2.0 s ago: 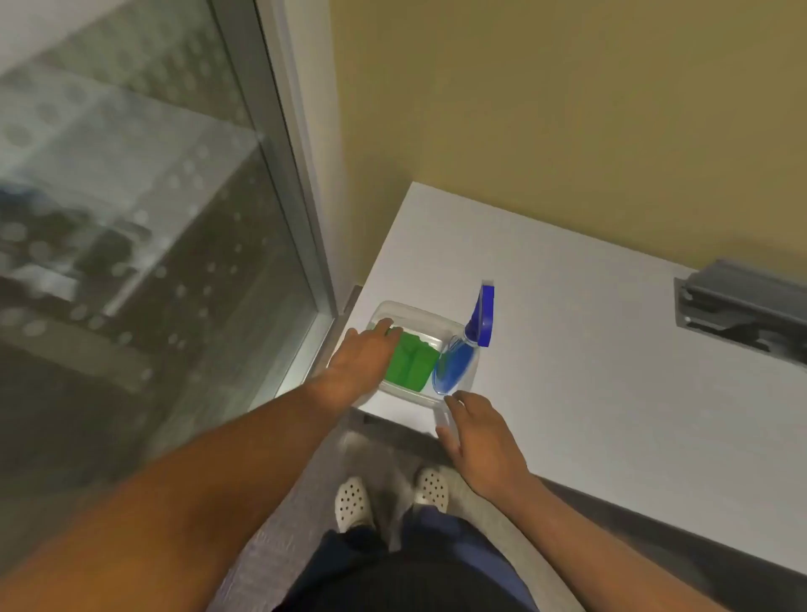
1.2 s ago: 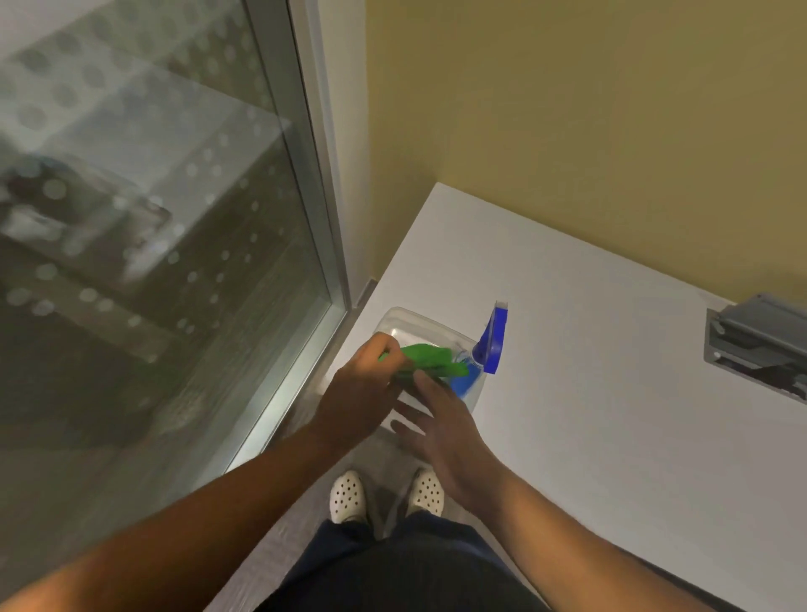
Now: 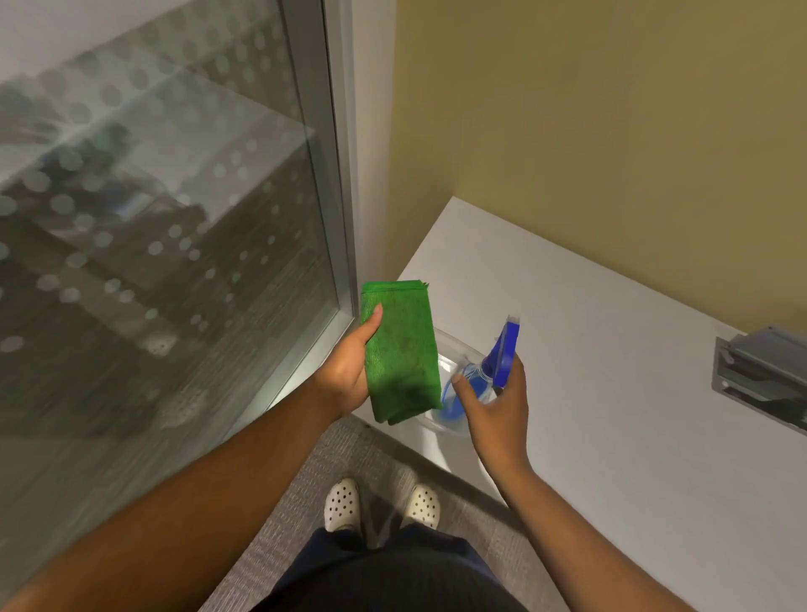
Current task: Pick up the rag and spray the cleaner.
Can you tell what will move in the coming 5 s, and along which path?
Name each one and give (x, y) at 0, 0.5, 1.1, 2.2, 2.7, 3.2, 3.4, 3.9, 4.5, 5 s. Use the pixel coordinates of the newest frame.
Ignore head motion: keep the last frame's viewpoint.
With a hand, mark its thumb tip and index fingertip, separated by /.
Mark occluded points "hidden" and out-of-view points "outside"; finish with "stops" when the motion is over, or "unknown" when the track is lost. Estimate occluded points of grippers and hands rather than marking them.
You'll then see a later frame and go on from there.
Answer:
green rag: (401, 351) (408, 337) (415, 298) (418, 285) (415, 293) (420, 297) (418, 300) (376, 338) (369, 362) (373, 365)
blue spray bottle: (477, 380) (480, 374) (465, 393) (475, 441) (507, 428) (494, 419) (497, 420) (494, 355) (471, 367) (471, 368)
left hand: (381, 310)/(405, 320) (383, 293)/(417, 306) (383, 258)/(428, 273) (374, 247)/(422, 262) (370, 248)/(419, 259) (380, 253)/(424, 267) (375, 254)/(422, 268) (321, 301)/(375, 302) (308, 327)/(365, 327) (312, 337)/(363, 333)
right hand: (457, 379)/(496, 350) (472, 332)/(481, 314) (407, 312)/(424, 333) (404, 353)/(436, 384) (451, 335)/(478, 372) (434, 329)/(459, 369) (442, 329)/(465, 360) (485, 297)/(491, 293) (453, 338)/(461, 318) (450, 374)/(468, 332)

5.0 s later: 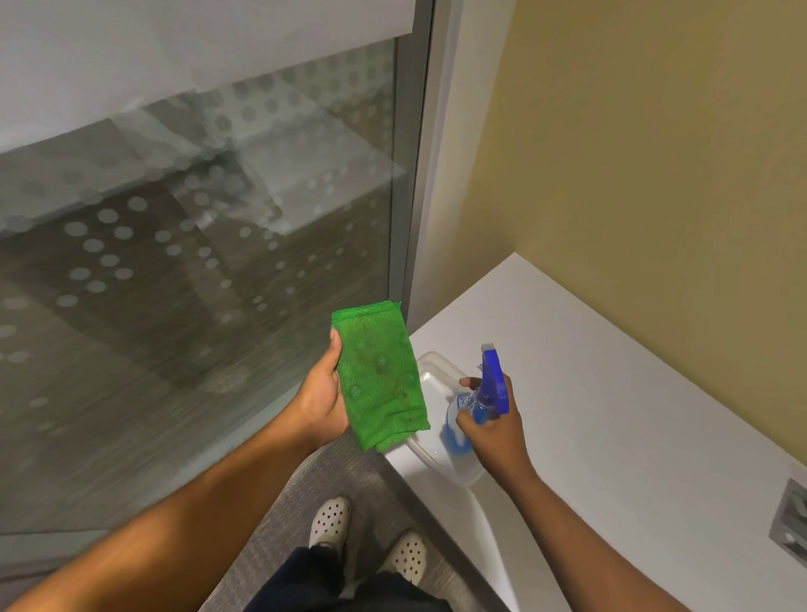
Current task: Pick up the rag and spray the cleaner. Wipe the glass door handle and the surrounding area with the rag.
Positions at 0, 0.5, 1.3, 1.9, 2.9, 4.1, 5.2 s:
green rag: (380, 375) (368, 379) (360, 391) (229, 408) outside hidden outside
blue spray bottle: (473, 410) (485, 424) (494, 425) (494, 425) hidden hidden hidden
left hand: (335, 333)/(381, 345) (324, 338)/(375, 347) (307, 356)/(360, 358) (134, 380)/(210, 364) unknown
right hand: (450, 409)/(480, 375) (471, 426)/(490, 405) (404, 452)/(414, 447) (261, 426)/(261, 403) outside unknown

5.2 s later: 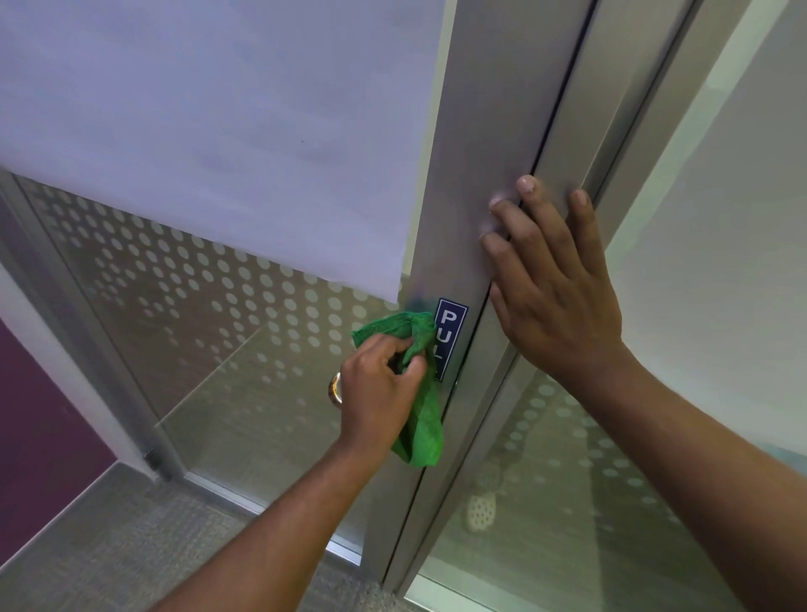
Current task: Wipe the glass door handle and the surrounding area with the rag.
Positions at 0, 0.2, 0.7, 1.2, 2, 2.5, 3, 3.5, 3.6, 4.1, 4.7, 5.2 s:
green rag: (415, 379) (422, 340) (423, 381) (420, 385) (421, 360) (418, 400) (423, 386) (369, 396) (320, 394) (362, 398) stops
left hand: (411, 360)/(410, 353) (421, 316)/(419, 309) (415, 344)/(413, 347) (407, 351)/(408, 355) (413, 324)/(412, 326) (402, 374)/(403, 382) (415, 361)/(413, 366) (333, 352)/(337, 347) (288, 351)/(291, 339) (379, 450)/(394, 417) (424, 429)/(435, 407) (379, 426)/(390, 396)

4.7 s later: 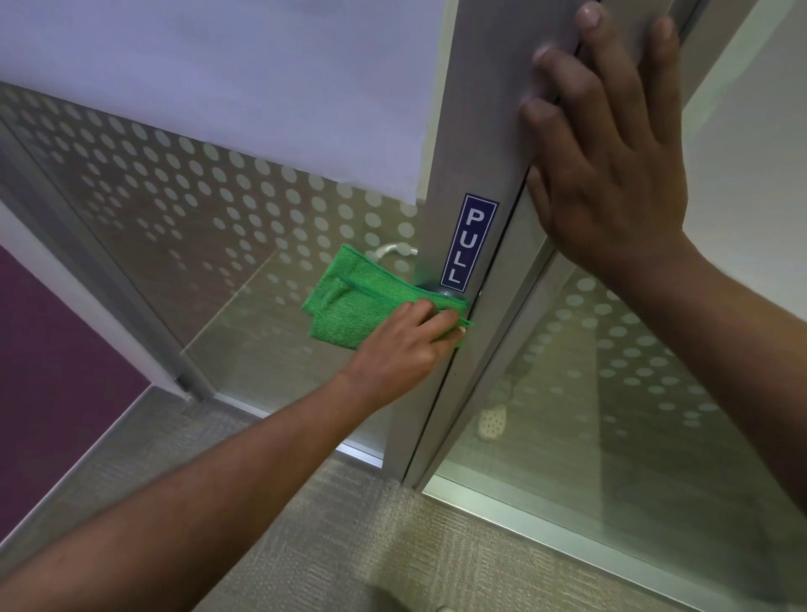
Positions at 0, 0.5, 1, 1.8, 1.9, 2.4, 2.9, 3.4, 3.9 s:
green rag: (378, 304) (382, 309) (394, 312) (407, 311) (398, 311) (355, 311) (360, 324) (360, 324) (369, 350)
left hand: (446, 343)/(457, 321) (400, 340)/(410, 311) (409, 347)/(424, 328) (442, 332)/(441, 323) (439, 331)/(431, 328) (359, 296)/(356, 285) (351, 291)/(349, 287) (356, 297)/(347, 291) (355, 318)/(360, 325)
right hand: (569, 132)/(567, 94) (562, 135)/(565, 96) (561, 137)/(563, 103) (566, 132)/(568, 97) (566, 134)/(570, 103) (566, 137)/(569, 102) (566, 137)/(569, 100) (563, 139)/(564, 102) (556, 144)/(559, 101)

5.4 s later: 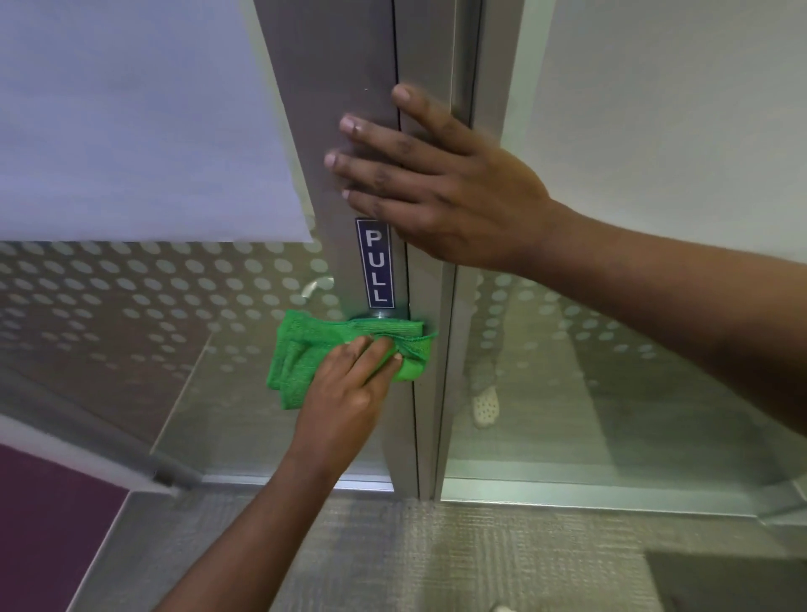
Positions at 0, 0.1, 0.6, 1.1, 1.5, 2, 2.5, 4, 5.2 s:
green rag: (347, 352) (334, 357) (338, 355) (330, 360) (339, 357) (325, 360) (315, 358) (314, 369) (385, 393)
left hand: (375, 375)/(383, 357) (360, 385)/(369, 365) (363, 378)/(374, 360) (356, 388)/(367, 368) (368, 384)/(377, 365) (354, 377)/(351, 355) (296, 348)/(284, 342) (296, 359)/(294, 356) (363, 378)/(363, 374)

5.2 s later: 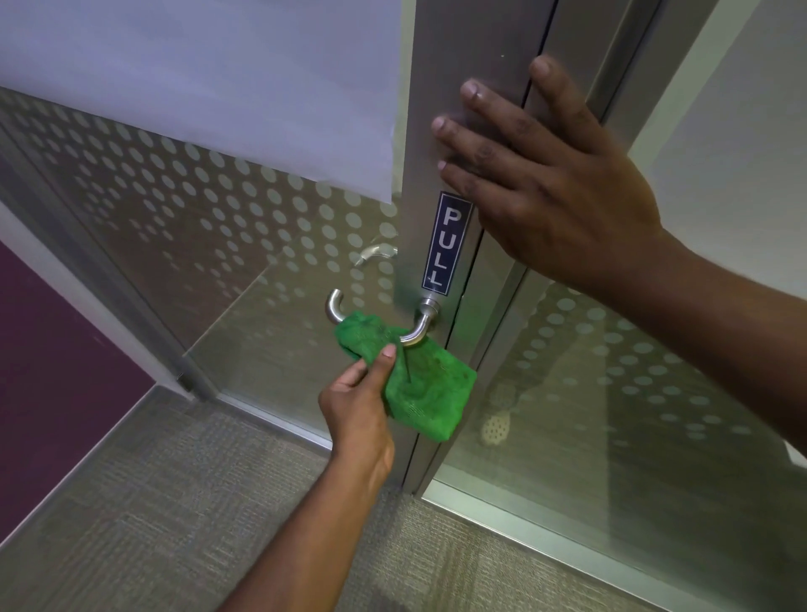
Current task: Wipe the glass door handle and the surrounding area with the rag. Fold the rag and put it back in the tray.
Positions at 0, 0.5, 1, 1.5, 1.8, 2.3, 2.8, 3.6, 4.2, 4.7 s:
green rag: (411, 375) (441, 379) (443, 405) (409, 329) (420, 364) (573, 478) outside outside outside outside
left hand: (395, 353)/(396, 349) (408, 369)/(418, 352) (401, 391)/(413, 372) (323, 302)/(382, 286) (329, 297)/(402, 293) (501, 414)/(534, 402) outside outside outside outside
right hand: (485, 171)/(463, 137) (482, 169)/(465, 144) (480, 170)/(464, 142) (466, 280)/(454, 248) (475, 404)/(458, 377) (692, 555)/(655, 496) outside outside outside outside

